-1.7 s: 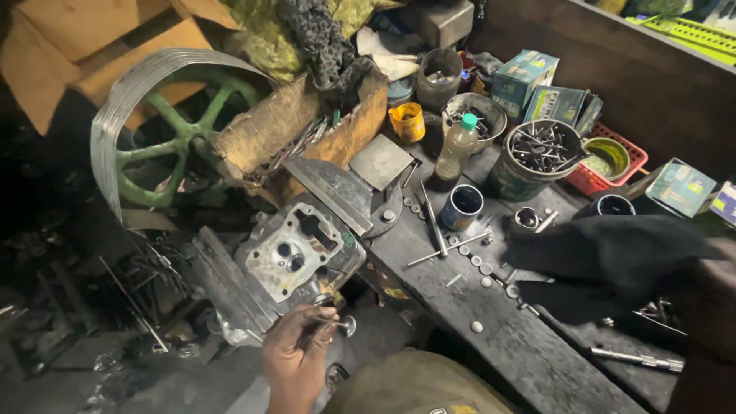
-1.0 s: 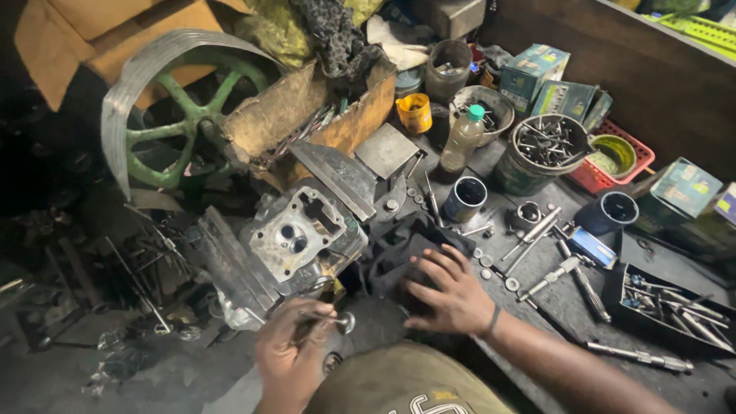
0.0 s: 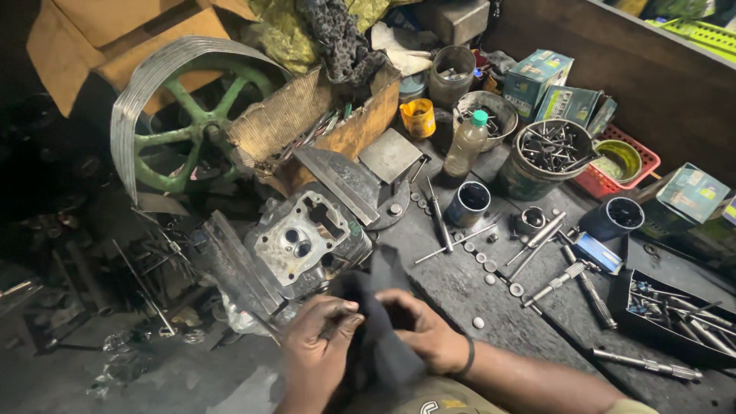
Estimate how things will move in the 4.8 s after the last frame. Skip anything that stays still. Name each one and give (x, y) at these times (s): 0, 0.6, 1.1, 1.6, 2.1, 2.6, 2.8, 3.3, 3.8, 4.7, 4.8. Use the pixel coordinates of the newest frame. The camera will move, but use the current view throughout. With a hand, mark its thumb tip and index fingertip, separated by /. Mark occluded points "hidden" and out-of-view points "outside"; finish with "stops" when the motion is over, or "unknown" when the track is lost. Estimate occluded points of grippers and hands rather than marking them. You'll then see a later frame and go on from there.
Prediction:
black cloth rag: (377, 328) (373, 334) (393, 315) (384, 310) (381, 298) (392, 293) (377, 309) (372, 310) (369, 314) (363, 306) (363, 299)
steel engine valve: hidden hidden (346, 313) (359, 327) (354, 318) (351, 329) (348, 316) (358, 329) (358, 332) stops
left hand: (357, 316)/(348, 308) (361, 318)/(358, 320) (347, 314)/(345, 308) (354, 316)/(353, 314) (348, 316)/(346, 310) (344, 318)/(348, 316) (341, 312)/(345, 310) (351, 317)/(354, 319) (353, 321)/(348, 316) (353, 325)/(355, 315) (349, 326)/(350, 316)
right hand: (403, 326)/(391, 298) (376, 304)/(376, 294) (381, 322)/(370, 304) (386, 305)/(380, 285) (372, 321)/(358, 296) (389, 299)/(362, 295) (382, 314)/(358, 305) (374, 321)/(366, 310) (370, 320)/(363, 306) (357, 319)/(352, 314) (362, 318)/(356, 310)

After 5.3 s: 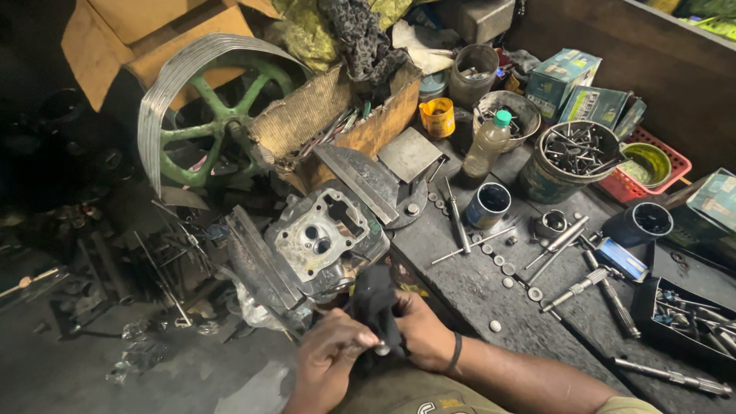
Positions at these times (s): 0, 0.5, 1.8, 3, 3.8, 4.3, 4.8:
black cloth rag: (375, 305) (386, 319) (398, 329) (381, 330) (425, 243) (327, 228) (325, 219)
steel engine valve: (374, 344) (383, 352) hidden (416, 152) stops
left hand: (365, 341)/(366, 337) (378, 354)/(383, 333) (386, 359)/(382, 356) (364, 332)/(370, 323) (333, 327)/(303, 299) (338, 309)/(299, 286) (344, 315)/(306, 287)
right hand: (374, 323)/(369, 316) (379, 311)/(368, 308) (396, 331)/(397, 315) (409, 152)/(420, 147) (409, 234)/(400, 219) (350, 252)/(337, 244) (359, 236)/(332, 243)

